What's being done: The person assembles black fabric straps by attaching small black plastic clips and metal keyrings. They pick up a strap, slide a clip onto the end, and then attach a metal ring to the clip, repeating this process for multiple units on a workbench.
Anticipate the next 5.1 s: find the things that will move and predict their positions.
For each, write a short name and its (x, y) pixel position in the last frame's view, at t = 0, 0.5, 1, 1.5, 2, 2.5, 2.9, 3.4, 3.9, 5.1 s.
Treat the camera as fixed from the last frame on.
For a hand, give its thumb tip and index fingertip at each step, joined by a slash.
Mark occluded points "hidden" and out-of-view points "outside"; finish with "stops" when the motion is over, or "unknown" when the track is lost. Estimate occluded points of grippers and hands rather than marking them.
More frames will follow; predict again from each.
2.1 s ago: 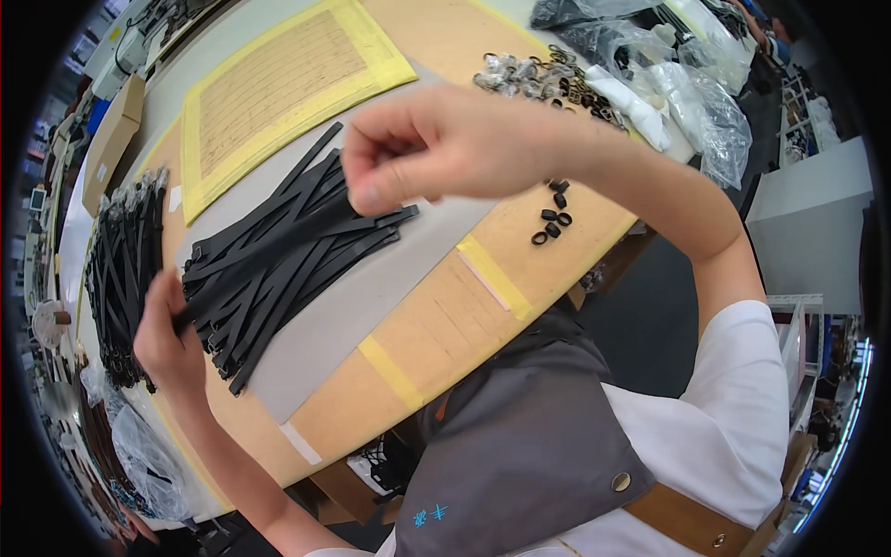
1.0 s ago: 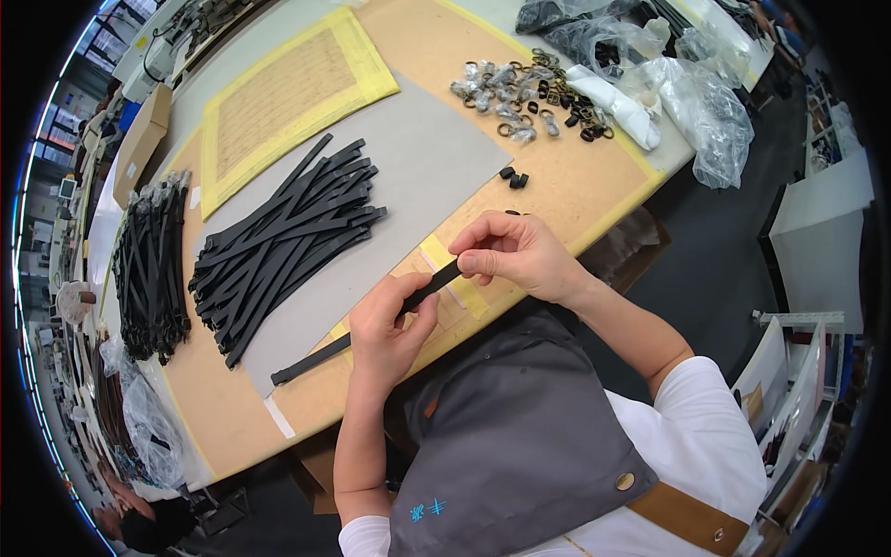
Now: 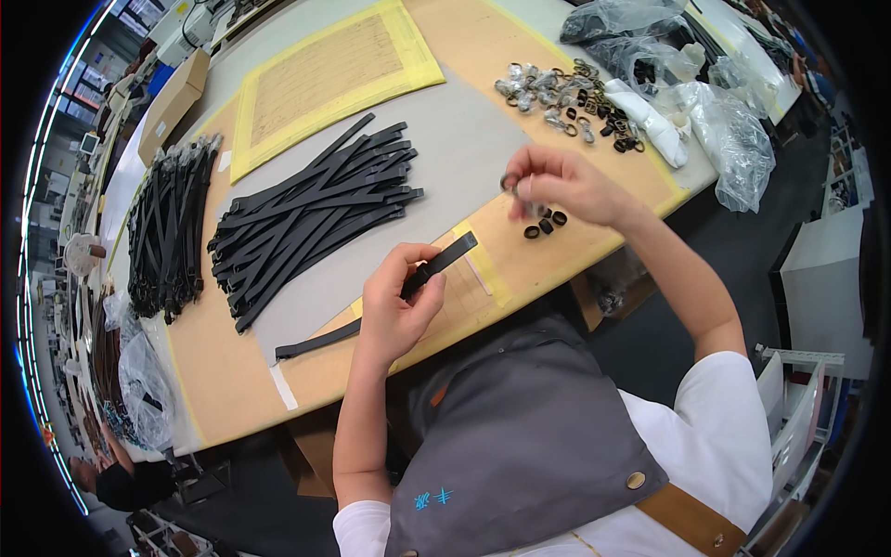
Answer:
black fabric strap: (373, 317) (372, 324) (376, 337) (376, 341) (375, 350) (379, 351) (378, 354) (374, 356) (370, 329) (348, 333)
small black loop clip: (423, 272) (419, 303) hidden hidden hidden hidden hidden hidden (406, 316) (385, 310)
metal ring clasp: (518, 192) (474, 282) (456, 315) (477, 301) (476, 305) (476, 310) (470, 305) (462, 300) (454, 294) (459, 277)
left hand: (437, 279)/(432, 258) (440, 309)/(431, 287) (453, 327)/(442, 312) (449, 334)/(439, 315) (449, 330)/(438, 312) (454, 333)/(447, 315) (449, 340)/(442, 322) (444, 356)/(437, 333) (390, 279)/(385, 260) (376, 284)/(368, 264)
right hand: (522, 189)/(511, 185) (483, 263)/(469, 266) (475, 302)/(460, 296) (458, 322)/(461, 318) (454, 314)/(460, 320) (460, 323)/(463, 319) (452, 327)/(461, 331) (440, 340)/(461, 351) (436, 310)/(461, 311) (528, 195)/(509, 198)

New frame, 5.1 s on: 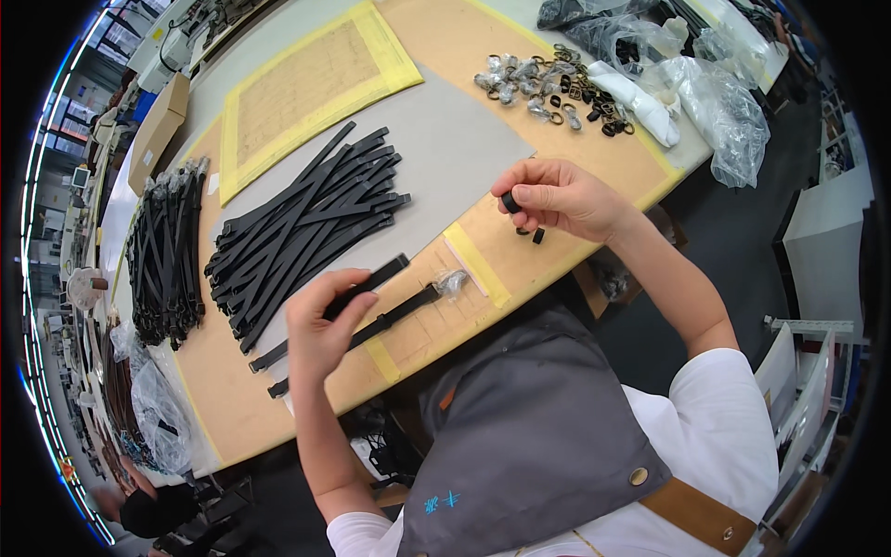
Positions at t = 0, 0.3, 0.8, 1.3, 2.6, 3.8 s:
black fabric strap: (329, 312) (369, 323) (365, 327) (354, 327) (340, 354) (341, 363)
small black loop clip: (511, 202) (483, 253) (466, 260) (410, 296) hidden hidden
left hand: (371, 296)/(361, 277) (423, 312)/(409, 293) (424, 304)/(414, 290) (438, 304)/(418, 266) (428, 321)/(418, 306) (437, 325)/(421, 314)
right hand: (516, 194)/(497, 198) (494, 236)/(465, 238) (481, 262)/(485, 250) (501, 137)/(512, 118) (454, 295)/(432, 285) (435, 317)/(451, 318)

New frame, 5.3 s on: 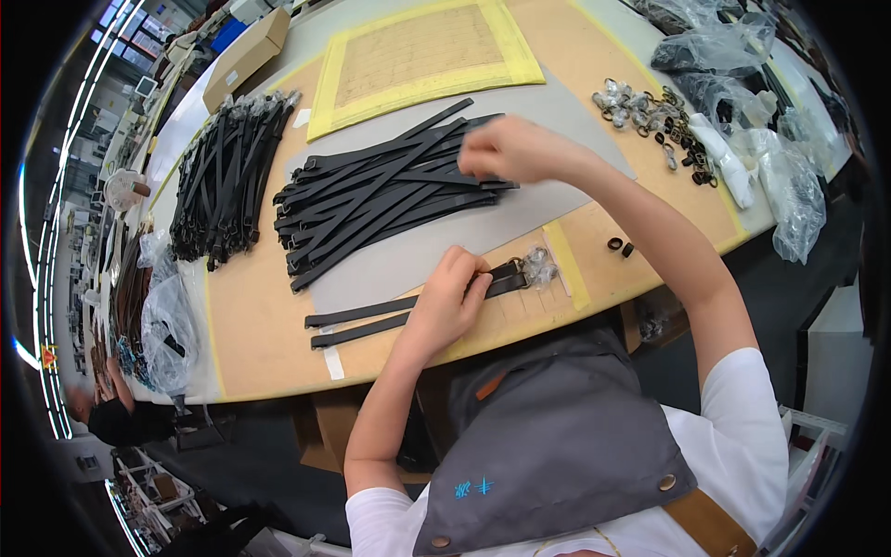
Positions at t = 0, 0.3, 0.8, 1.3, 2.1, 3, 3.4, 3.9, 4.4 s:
black fabric strap: hidden (382, 180) (425, 247) (449, 258) (442, 261) (344, 227) (439, 258) (443, 269) (445, 282)
metal ring clasp: hidden hidden hidden hidden (618, 105) (554, 120) (557, 198) (520, 222) (537, 277)
left hand: (491, 279)/(485, 276) (483, 267)/(484, 250) (512, 238)/(512, 216) (538, 251)/(528, 239) (517, 264)/(525, 246) (383, 219)/(390, 184) (520, 239)/(520, 213) (520, 251)/(510, 229) (524, 283)/(520, 265)
right hand: (479, 174)/(484, 175) (470, 135)/(470, 127) (605, 245)/(612, 227) (575, 250)/(582, 239) (626, 124)/(626, 119) (564, 125)/(547, 114) (574, 189)/(562, 191) (542, 222)/(530, 223) (554, 271)/(539, 260)

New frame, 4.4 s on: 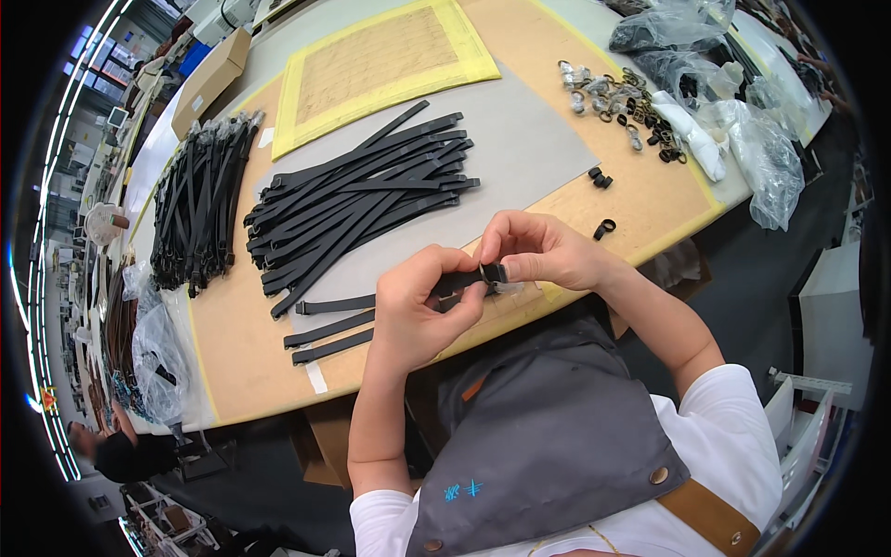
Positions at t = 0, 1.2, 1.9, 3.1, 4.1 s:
black fabric strap: (397, 295) (395, 311) (396, 317) (378, 308) (372, 307)
black fabric strap: hidden hidden hidden (353, 165) (339, 231)
left hand: (477, 285)/(469, 267) (481, 295)/(471, 277) (474, 309)/(469, 270) (447, 279)/(438, 271) (358, 216)/(337, 209)
right hand: (503, 268)/(488, 259) (487, 281)/(498, 288) (485, 295)/(489, 296) (444, 126)/(448, 121) (608, 240)/(595, 226)

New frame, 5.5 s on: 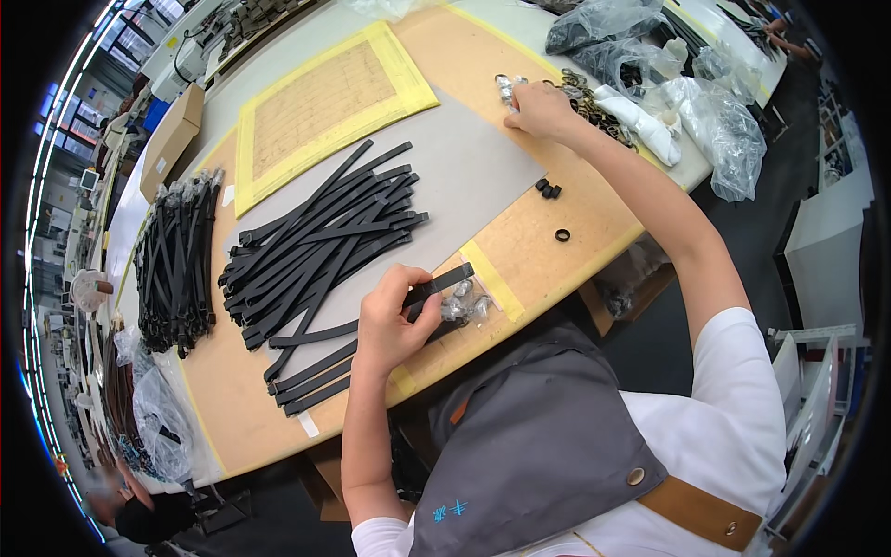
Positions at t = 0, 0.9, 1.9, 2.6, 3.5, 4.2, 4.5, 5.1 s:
black fabric strap: (365, 323) (353, 331) (368, 353) (368, 354) (366, 357) (360, 365) (359, 369) (358, 344)
metal ring clasp: (511, 100) (444, 286) hidden hidden hidden hidden (456, 332) (463, 302)
left hand: (431, 298)/(427, 279) (419, 308)/(407, 287) (445, 331)/(430, 314) (444, 328)/(432, 314) (429, 350)/(423, 312) (421, 366)/(408, 343) (441, 355)/(430, 358) (402, 332)/(394, 320)
right hand: (505, 114)/(521, 106) (457, 287)/(456, 269) (447, 319)/(456, 323) (449, 320)/(463, 321) (437, 334)/(449, 338) (421, 360)/(448, 354) (443, 358)/(457, 344) (422, 298)/(430, 285)

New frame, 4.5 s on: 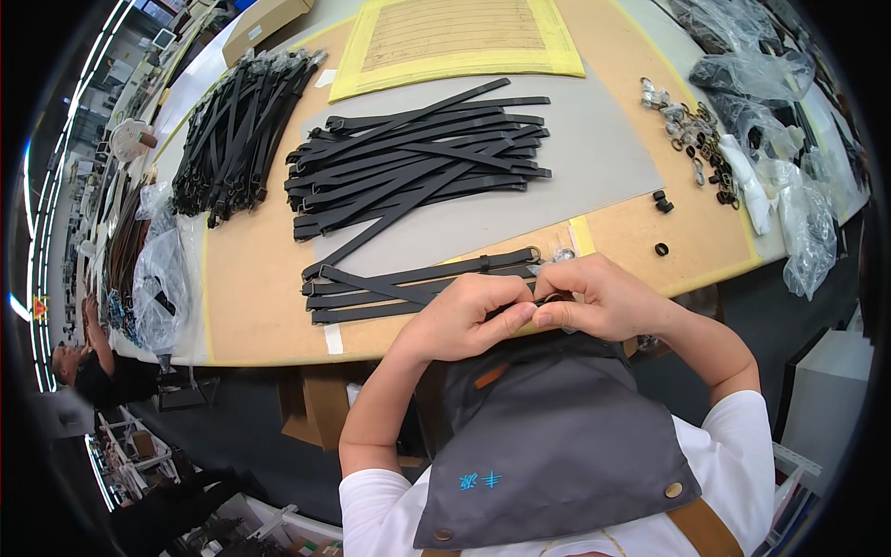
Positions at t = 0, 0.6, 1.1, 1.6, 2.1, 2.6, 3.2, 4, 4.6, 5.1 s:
black fabric strap: (425, 298) (429, 272) (421, 293) (420, 286) stops
black fabric strap: (418, 113) (418, 113) (404, 103) (452, 154) (464, 224) (511, 257) (500, 261) (477, 241) (481, 269) (440, 316)
small black loop clip: (661, 249) (661, 249) (661, 249) (661, 249) (660, 252) (619, 251) (548, 266) hidden hidden hidden
metal ring clasp: (553, 298) (567, 271) (559, 281) (559, 281) (559, 281) (559, 281) (559, 281) (559, 281) hidden hidden
metal ring clasp: hidden hidden hidden hidden hidden hidden hidden (609, 224) (564, 270) (570, 298)
left hand: (531, 315)/(514, 314) (491, 276)/(489, 261) (440, 272)/(438, 260) (464, 178)/(478, 145) (498, 233)/(515, 206) (557, 266)/(574, 237) (563, 283)/(574, 241) (533, 245)/(534, 220) (546, 281)/(546, 259) (549, 308)/(553, 292)
right hand: (537, 319)/(548, 310) (532, 250)/(538, 240) (491, 89)/(491, 84) (642, 189)/(644, 190) (649, 260)/(654, 244) (630, 244)/(611, 232) (627, 173)/(617, 164) (618, 225)/(604, 205) (586, 255)/(571, 241) (585, 297)/(567, 279)

